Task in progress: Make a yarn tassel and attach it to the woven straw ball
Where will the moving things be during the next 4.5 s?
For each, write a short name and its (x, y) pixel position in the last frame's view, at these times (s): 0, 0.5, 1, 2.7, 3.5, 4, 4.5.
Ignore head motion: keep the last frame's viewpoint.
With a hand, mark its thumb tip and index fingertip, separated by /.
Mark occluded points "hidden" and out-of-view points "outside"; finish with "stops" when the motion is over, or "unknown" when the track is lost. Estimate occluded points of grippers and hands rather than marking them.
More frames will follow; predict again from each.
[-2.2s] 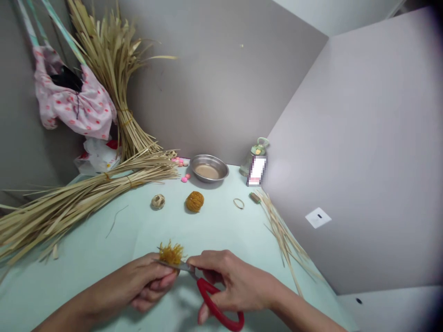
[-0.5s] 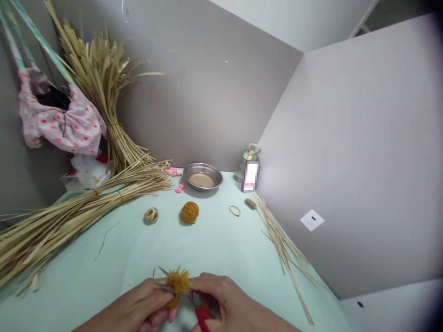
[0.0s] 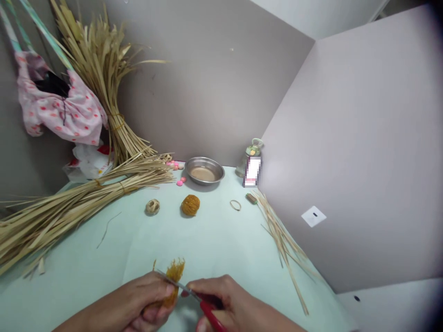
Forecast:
red-handled scissors: (197, 300) (197, 312) (201, 305) (225, 258) stops
mustard yarn tassel: (169, 293) (165, 312) (160, 302) (118, 261) hidden hidden (145, 240)
left hand: (177, 287)/(157, 307) (177, 300)/(151, 328) (172, 277)/(165, 316) (124, 290)/(124, 281) unknown
right hand: outside/(189, 320) outside outside/(183, 322) (232, 263)/(230, 263) unknown

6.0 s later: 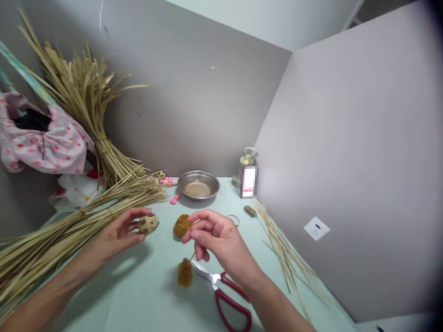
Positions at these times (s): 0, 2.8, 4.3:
mustard yarn tassel: (185, 272) (190, 261) (185, 271)
woven straw ball: (147, 224) (169, 231) (174, 221)
left hand: (149, 230)/(150, 215) (166, 215)/(178, 222) (174, 225)/(172, 211)
right hand: (189, 231)/(188, 227) (186, 229)/(178, 234) (176, 225)/(178, 226)

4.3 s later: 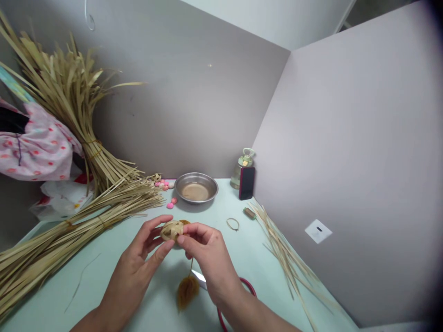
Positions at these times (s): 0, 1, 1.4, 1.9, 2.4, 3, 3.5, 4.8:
mustard yarn tassel: (187, 291) (184, 293) (186, 292) (184, 294) (177, 291) (178, 290) (180, 252) outside
woven straw ball: (172, 231) (167, 228) (169, 231) (170, 230) (171, 232) (169, 231) (174, 218) (163, 267)
left hand: (173, 236)/(170, 220) (166, 232)/(167, 223) (166, 235)/(167, 225) (161, 241)/(167, 234) (159, 243)/(166, 237) (160, 241)/(161, 240) (133, 222)/(137, 228) (164, 285)/(158, 301)
right hand: (176, 238)/(177, 238) (170, 252)/(166, 250) (175, 244)/(174, 237) (169, 253)/(167, 246) (164, 257)/(163, 253) (166, 254)/(162, 245) (180, 234)/(171, 228) (168, 282)/(162, 284)

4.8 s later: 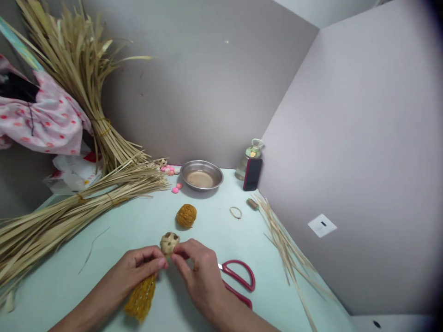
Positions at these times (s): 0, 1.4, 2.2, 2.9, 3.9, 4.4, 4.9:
mustard yarn tassel: (141, 296) (168, 274) (151, 284) (148, 300) (150, 312) (162, 298) (168, 270)
woven straw ball: (170, 243) (179, 243) (174, 248) (176, 246) (171, 254) (180, 243) (180, 242)
left hand: (170, 259)/(164, 272) (165, 253)/(167, 254) (169, 265)/(166, 262) (173, 271)/(171, 275) (172, 277)/(172, 281) (167, 262)/(170, 261) (156, 246)/(157, 264)
right hand: (174, 257)/(168, 258) (173, 257)/(176, 229) (169, 268)/(174, 237) (167, 267)/(178, 235) (166, 277)/(171, 242) (173, 259)/(180, 232) (173, 259)/(179, 233)

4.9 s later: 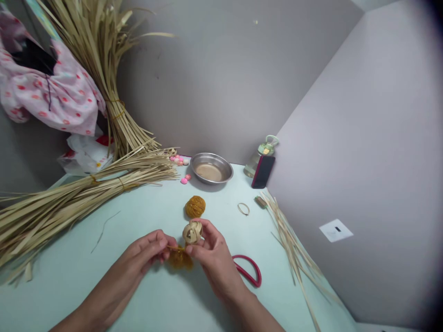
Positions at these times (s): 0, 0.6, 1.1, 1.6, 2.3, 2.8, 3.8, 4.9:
mustard yarn tassel: (180, 259) (175, 260) (175, 260) (178, 264) (179, 271) (161, 292) (201, 247) (198, 247)
woven straw ball: (193, 233) (191, 234) (188, 238) (187, 237) (191, 234) (230, 212) (235, 221) (235, 221)
pink bead: (183, 181) (183, 181) (183, 181) (183, 181) (183, 181) (183, 181) (186, 181) (157, 218)
left hand: (168, 235)/(169, 252) (176, 248)/(178, 248) (177, 249)/(176, 249) (176, 246)/(174, 251) (182, 255)/(179, 232) (186, 257)/(182, 271) (187, 182)/(185, 178) (160, 216)/(158, 213)
right hand: (186, 249)/(191, 224) (183, 250)/(191, 225) (178, 253)/(189, 227) (177, 252)/(187, 227) (181, 252)/(190, 222) (230, 220)/(232, 203) (174, 288)/(172, 287) (273, 231)/(266, 233)

